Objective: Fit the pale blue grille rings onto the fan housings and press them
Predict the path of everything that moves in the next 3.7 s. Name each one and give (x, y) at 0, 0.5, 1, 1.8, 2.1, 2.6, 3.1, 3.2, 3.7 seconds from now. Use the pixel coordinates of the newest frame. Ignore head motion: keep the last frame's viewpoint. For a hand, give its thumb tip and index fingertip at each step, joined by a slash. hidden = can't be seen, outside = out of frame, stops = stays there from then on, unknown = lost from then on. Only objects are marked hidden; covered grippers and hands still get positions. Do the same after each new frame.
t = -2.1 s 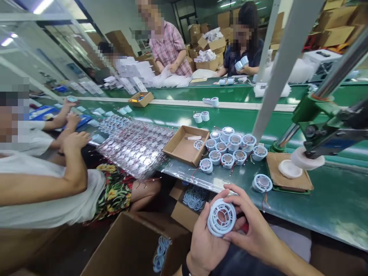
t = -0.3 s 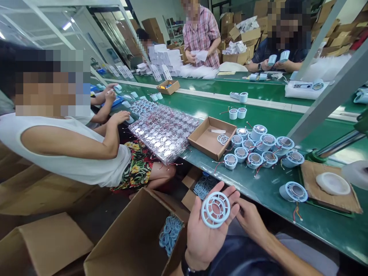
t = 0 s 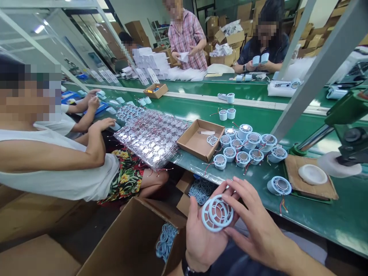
pale blue grille ring: (214, 216) (224, 221) (226, 221) (231, 217) (239, 219) (244, 215) (252, 220) (254, 219) (247, 212)
pale blue grille ring: (221, 211) (248, 209) (279, 187) (271, 193) (272, 191) (274, 188) (278, 188) (279, 188) (250, 191)
left hand: (198, 192)/(224, 186) (205, 194)/(238, 189) (206, 193)/(244, 189) (217, 191)/(249, 187) (219, 191)/(252, 185) (225, 190)/(259, 186) (234, 192)/(273, 203) (236, 192)/(275, 202) (236, 188)/(260, 194)
right hand: (232, 224)/(222, 200) (249, 221)/(259, 189) (277, 198)/(297, 176) (269, 202)/(284, 181) (271, 200)/(285, 180) (272, 198)/(289, 178) (277, 198)/(294, 178) (277, 198)/(294, 178) (252, 197)/(253, 178)

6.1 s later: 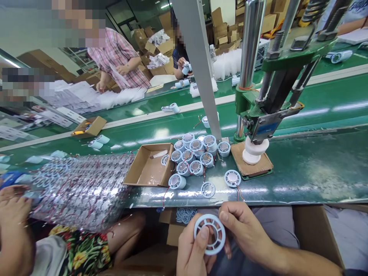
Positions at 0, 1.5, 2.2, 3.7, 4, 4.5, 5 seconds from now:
pale blue grille ring: (208, 189) (208, 190) (208, 207) (239, 210) (233, 207) (223, 208) (226, 190)
pale blue fan housing with wires: (232, 179) (232, 179) (232, 179) (232, 179) (232, 179) (232, 181) (231, 187)
right hand: (217, 213)/(221, 232) (211, 199)/(204, 187) (215, 221)/(205, 193) (257, 198)/(244, 189) (252, 196)/(241, 185) (232, 186)/(228, 171) (233, 192)/(230, 175)

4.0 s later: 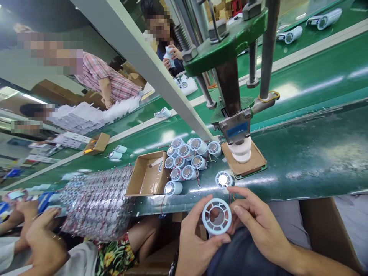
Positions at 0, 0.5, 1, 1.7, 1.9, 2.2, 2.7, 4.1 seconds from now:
pale blue grille ring: (217, 216) (204, 218) (212, 196) (217, 189) (217, 189) (217, 189) (213, 192) (234, 150)
pale blue fan housing with wires: (224, 179) (223, 183) (222, 189) (221, 190) (221, 190) (221, 190) (218, 192) (238, 154)
left hand: (228, 239)/(210, 199) (219, 235)/(204, 198) (224, 208)/(214, 184) (224, 195)/(221, 179) (224, 196)/(222, 178) (225, 195)/(221, 177) (226, 194)/(221, 176) (239, 166)/(233, 150)
right hand: (234, 204)/(223, 192) (225, 188)/(218, 173) (227, 193)/(221, 177) (232, 193)/(224, 177) (232, 193)/(225, 177) (231, 192)/(228, 172) (234, 193)/(218, 177) (271, 150)/(277, 116)

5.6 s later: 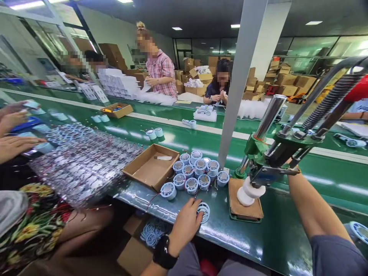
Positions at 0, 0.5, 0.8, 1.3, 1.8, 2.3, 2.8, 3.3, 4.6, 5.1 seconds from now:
pale blue grille ring: (203, 212) (203, 212) (197, 210) (177, 221) (204, 239) (203, 240) (203, 243) (203, 245) (203, 215) (216, 220)
pale blue grille ring: (202, 214) (203, 212) (199, 208) stops
pale blue fan housing with wires: hidden hidden hidden (216, 193) (220, 206) (220, 206) (220, 206) (220, 206) (218, 209) (216, 222)
left hand: (199, 210)/(202, 201) (202, 221)/(207, 202) (195, 217)/(199, 198) (174, 231)/(175, 204) (192, 257)/(198, 210) (206, 265)/(198, 216) (211, 265)/(200, 221) (212, 272)/(203, 222) (207, 223)/(202, 205) (213, 229)/(214, 207)

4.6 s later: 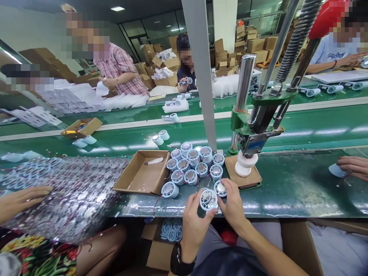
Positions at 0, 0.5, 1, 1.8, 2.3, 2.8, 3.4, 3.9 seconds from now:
pale blue grille ring: (209, 199) (223, 198) (222, 199) (240, 161) (244, 165) (245, 164) (263, 162) (299, 169)
pale blue grille ring: (204, 193) (204, 193) (204, 193) (204, 193) (204, 193) (204, 193) (206, 201) (191, 200)
pale blue fan housing with wires: (221, 189) (223, 200) (222, 201) (240, 164) (243, 168) (244, 168) (262, 164) (296, 171)
press lever with red grip: (311, 52) (311, 52) (311, 52) (297, 74) (306, 69) (316, 61) (309, 54) (309, 54)
left hand: (215, 205)/(205, 191) (222, 207)/(217, 188) (222, 207)/(219, 188) (246, 168)/(242, 155) (251, 175)/(241, 154) (222, 191)/(225, 182) (207, 208)/(207, 206) (194, 204)/(188, 194)
right hand: (219, 195)/(218, 181) (229, 210)/(224, 185) (229, 209)/(222, 185) outside/(292, 43) unknown

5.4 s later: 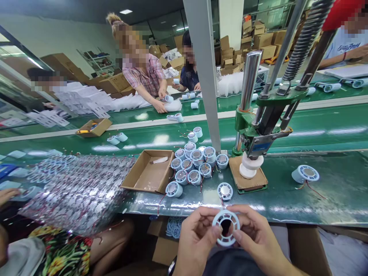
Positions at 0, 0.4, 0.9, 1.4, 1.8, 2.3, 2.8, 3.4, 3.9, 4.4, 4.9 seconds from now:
pale blue grille ring: (226, 228) (228, 221) (228, 225) (214, 218) (223, 232) (227, 242) (221, 228) (224, 195) (224, 195) (241, 167) (250, 163)
pale blue fan housing with wires: (225, 192) (225, 192) (225, 192) (225, 192) (225, 192) (225, 192) (225, 192) (225, 197) (224, 197) (241, 170) (249, 168)
press lever with red grip: (322, 48) (322, 48) (322, 48) (322, 48) (322, 48) (322, 48) (322, 48) (322, 48) (322, 48) (315, 62) outside
left hand: (220, 227)/(221, 218) (215, 214)/(217, 199) (233, 239)/(220, 207) (220, 227)/(209, 205) (226, 243)/(217, 215) (229, 253)/(217, 220) (224, 245)/(212, 207) (223, 204)/(224, 185) (226, 203)/(222, 185) (247, 175)/(242, 160) (255, 175)/(248, 156)
right hand: (230, 231)/(222, 212) (232, 223)/(225, 208) (235, 230)/(230, 204) (245, 204)/(244, 185) (239, 243)/(238, 210) (239, 252)/(244, 215) (232, 239)/(229, 205) (228, 208)/(224, 179) (231, 206)/(219, 183) outside/(331, 1) outside

